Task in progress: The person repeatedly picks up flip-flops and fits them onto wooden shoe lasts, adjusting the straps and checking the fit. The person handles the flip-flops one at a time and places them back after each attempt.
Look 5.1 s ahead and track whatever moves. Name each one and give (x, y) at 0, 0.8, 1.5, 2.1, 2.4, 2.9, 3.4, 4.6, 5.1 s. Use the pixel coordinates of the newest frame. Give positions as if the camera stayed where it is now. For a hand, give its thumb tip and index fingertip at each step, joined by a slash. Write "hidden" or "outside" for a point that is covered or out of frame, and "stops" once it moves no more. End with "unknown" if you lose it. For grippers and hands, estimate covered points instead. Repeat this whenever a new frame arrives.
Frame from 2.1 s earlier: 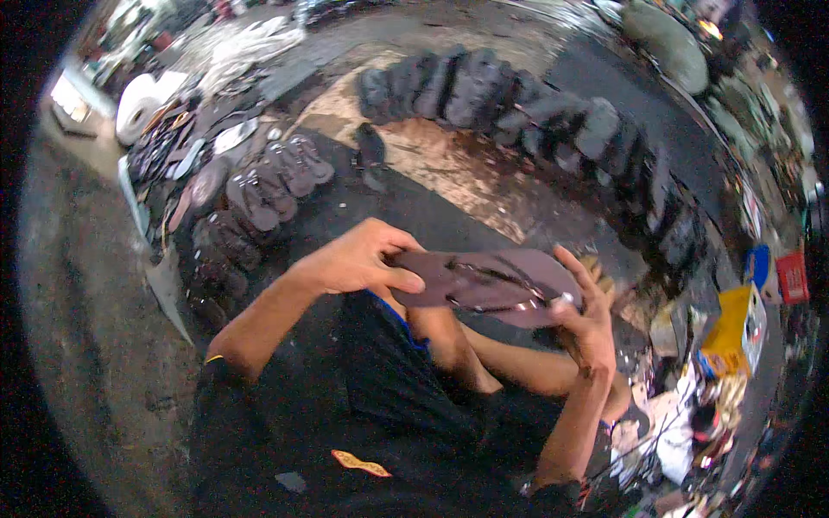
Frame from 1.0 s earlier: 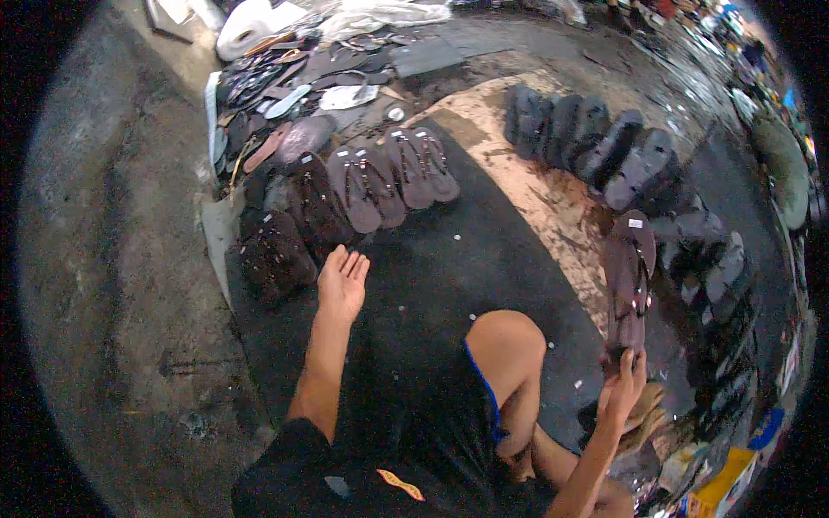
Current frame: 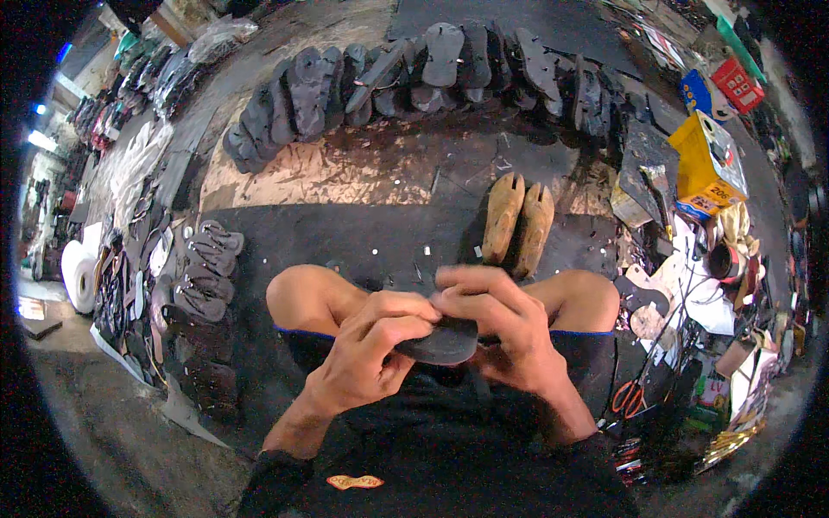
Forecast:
brown flip-flop: (438, 337) (296, 235) (350, 294) (435, 352) (442, 358) (434, 304) (412, 335) (359, 259) (176, 356)
wooden shoe last: (503, 218) (422, 299) (409, 297) (422, 376) (422, 391) (445, 313) (464, 343) (482, 228) (482, 228)
left hand: (420, 342)/(428, 328) (278, 198)/(267, 171) (364, 243)/(363, 197) (392, 380)/(430, 376) (382, 412)/(420, 374) (463, 354)/(422, 304) (400, 385)/(406, 390) (350, 308)/(322, 252) (198, 368)/(196, 366)
right hand: (452, 345)/(444, 303) (461, 368)/(463, 308) (423, 357)/(442, 299) (460, 381)/(443, 387) (465, 417)/(456, 424) (425, 402)/(473, 329) (477, 420)/(445, 372) (454, 208)/(444, 199) (436, 255)/(435, 233)

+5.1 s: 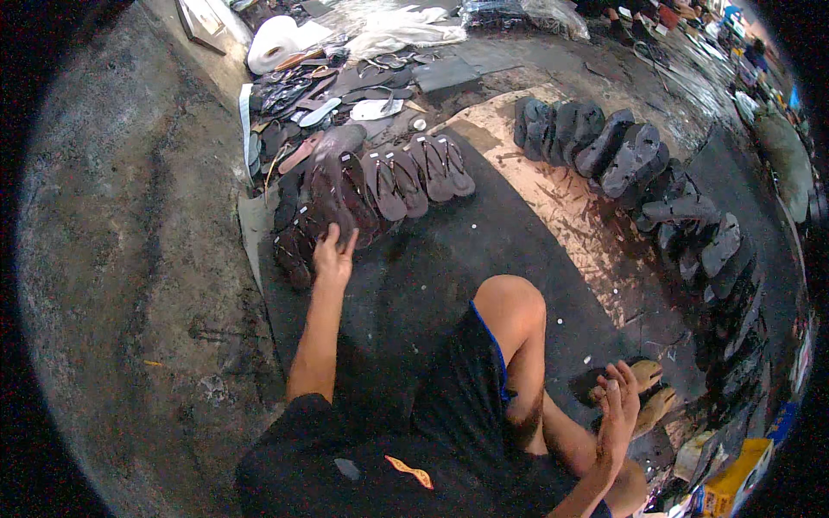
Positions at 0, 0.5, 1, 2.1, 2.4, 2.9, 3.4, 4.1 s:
brown flip-flop: (334, 201) (326, 222) hidden (344, 226) stops
brown flip-flop: hidden (740, 271) (745, 285) (596, 452) (590, 435) (600, 318) (605, 333) (586, 370)
wooden shoe last: (635, 378) (635, 378) (635, 378) (635, 378) (635, 378) (643, 397) (589, 405) (573, 387)
left hand: (333, 224)/(330, 218) (336, 253)/(324, 237) (414, 217)/(408, 190) (575, 443)/(607, 441) (580, 429)/(606, 421) (619, 270)/(634, 256) (628, 324)/(637, 277) (570, 378)/(573, 377)
right hand: (612, 379)/(618, 361) (715, 298)/(726, 287) (733, 351)/(731, 342) (583, 456)/(639, 426) (589, 441)/(616, 424) (630, 421)/(644, 405) (552, 450)/(595, 422) (526, 427)/(581, 407)

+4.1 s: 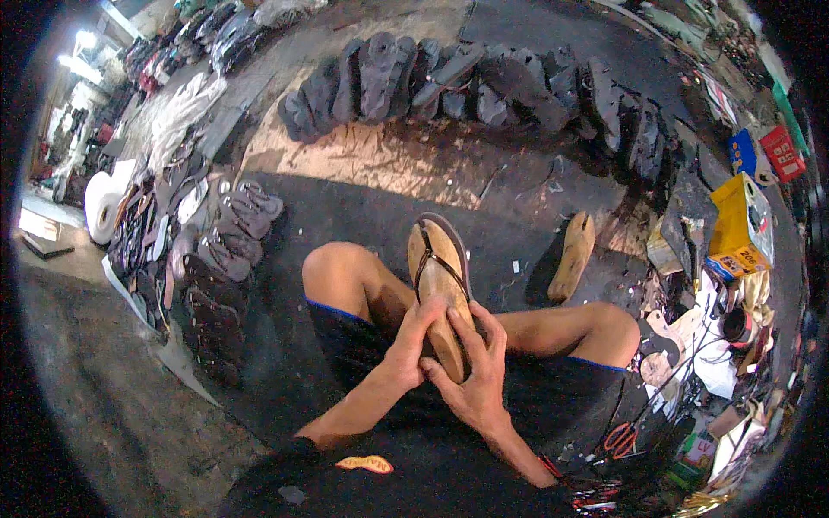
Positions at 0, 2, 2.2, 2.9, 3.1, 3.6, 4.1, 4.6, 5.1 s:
brown flip-flop: (440, 275) (478, 253) (409, 197) (428, 243) (268, 155) (287, 238) (298, 229) stops
brown flip-flop: (523, 92) (523, 92) (523, 92) (523, 92) (519, 106) (513, 128) (484, 168) (457, 157) (463, 320)
wooden shoe last: (440, 298) (471, 283) (449, 322) (503, 255) stops
left hand: (429, 294)/(447, 286) (427, 304)/(448, 285) (357, 235)/(373, 218) (403, 278)/(401, 244) (271, 216)/(271, 204) (309, 256)/(315, 255) (291, 314)/(293, 311) (296, 238)/(289, 219) (441, 324)/(469, 304)
right hand: (430, 361)/(456, 310) (438, 355)/(514, 284) (444, 369)/(496, 304) (461, 224)/(493, 163) (519, 138)/(523, 91) (535, 147)/(543, 122) (508, 168)/(509, 134) (464, 175)/(472, 152) (495, 334)/(496, 296)

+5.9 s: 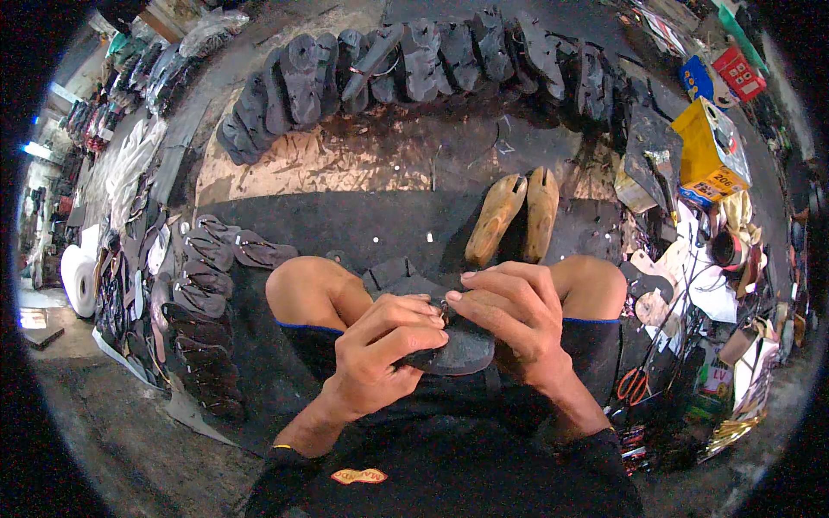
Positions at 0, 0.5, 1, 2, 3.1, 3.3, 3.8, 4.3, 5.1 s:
brown flip-flop: (440, 330) (383, 240) (321, 223) (381, 256) (447, 349) (500, 353) (462, 286) (447, 265) (397, 224)
wooden shoe last: (495, 220) (495, 212) (432, 304) (431, 315) (421, 384) (486, 369) (492, 298) (460, 293) hidden
left hand: (421, 351)/(443, 336) (366, 229)/(349, 201) (303, 184)/(291, 157) (374, 224)/(371, 187) (391, 396)/(433, 368) (466, 427)/(470, 340) (432, 312)/(442, 308) (449, 318)/(471, 306) (394, 287)/(355, 235)
right hand: (478, 329)/(457, 294) (456, 239)/(513, 218) (477, 362)/(468, 307) (452, 370)/(464, 315) (476, 405)/(474, 425) (464, 382)/(451, 386) (478, 381)/(471, 310) (451, 396)/(494, 281) (468, 186)/(469, 171)

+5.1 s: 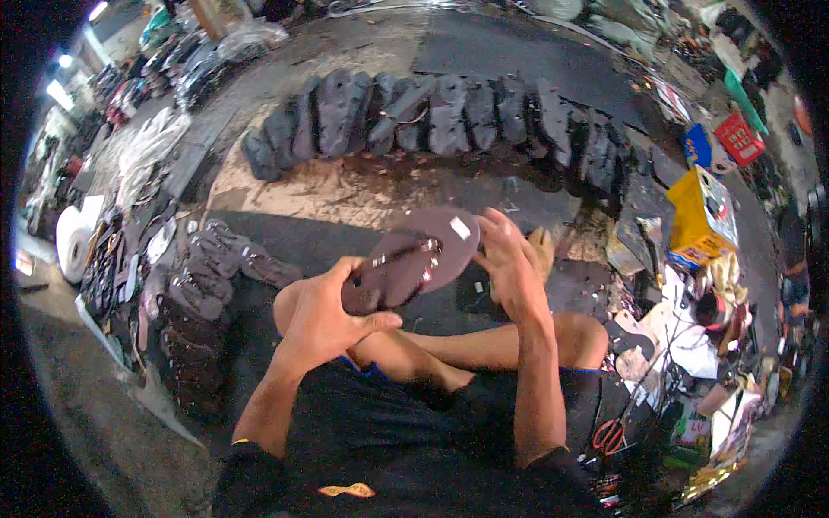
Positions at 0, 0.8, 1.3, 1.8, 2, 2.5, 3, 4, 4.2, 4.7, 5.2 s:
brown flip-flop: (412, 263) (257, 299) (250, 288) stops
brown flip-flop: hidden (593, 135) (426, 313) (466, 351) (461, 345) (470, 346) (392, 289) (376, 277) (382, 280) (400, 292) (428, 361)
wooden shoe last: (540, 254) (540, 254) (540, 254) (540, 254) (540, 254) (540, 254) (534, 267) (417, 341) (414, 345) (421, 326) (401, 385)
left hand: (399, 319)/(368, 267) (269, 317)/(271, 317) (403, 330)/(402, 284) (469, 369)/(395, 287) (452, 355)/(438, 316) (469, 363)/(461, 342) (366, 259)/(394, 219) (338, 240)/(363, 223) (352, 242)/(370, 231) (374, 275)/(403, 260) (372, 364)/(410, 360)
right hand: (475, 239)/(476, 224) (606, 123)/(612, 121) (440, 337)/(444, 304) (466, 367)/(480, 331) (462, 365)/(477, 325) (469, 365)/(481, 326) (511, 286)/(539, 246) (439, 394)/(464, 352) (435, 396)/(459, 356) (433, 378)/(455, 343) (449, 385)/(432, 399)

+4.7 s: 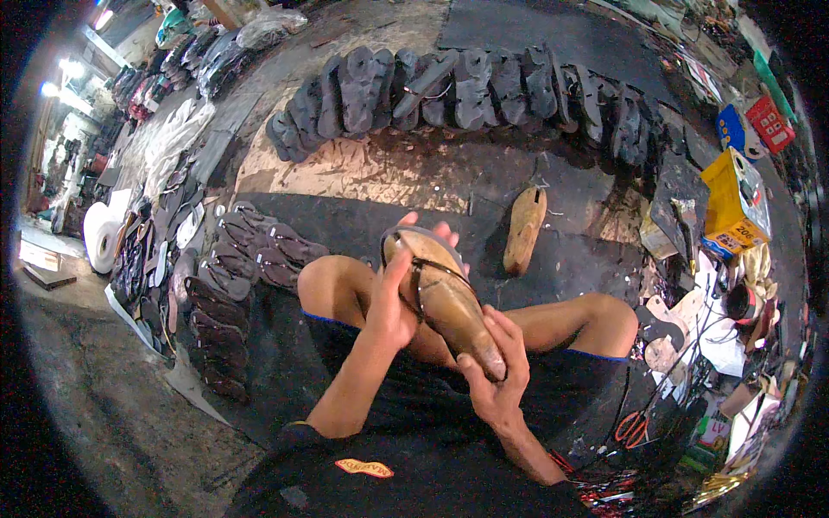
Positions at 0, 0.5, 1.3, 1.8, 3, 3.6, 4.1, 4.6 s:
brown flip-flop: (425, 269) (453, 340) (483, 274) (428, 300) (508, 287) (221, 248) (267, 302) (267, 302)
brown flip-flop: hidden hidden hidden hidden hidden (602, 116) (674, 125) (468, 313)
wooden shoe last: (447, 304) (425, 365) (479, 311) (447, 339) (559, 237) stops
left hand: (397, 251)/(428, 236) (395, 342)/(435, 339) (471, 332)/(464, 292) (448, 353)/(474, 349) (448, 337)/(510, 332) (240, 284)/(229, 279) (273, 316)/(262, 321) (448, 327)/(463, 293)
right hand: (456, 358)/(480, 323) (473, 366)/(455, 379) (441, 386)/(514, 310) (445, 430)/(489, 319) (509, 230)/(502, 147) (599, 126)/(615, 103) (661, 147)/(663, 134) (508, 314)/(529, 269)

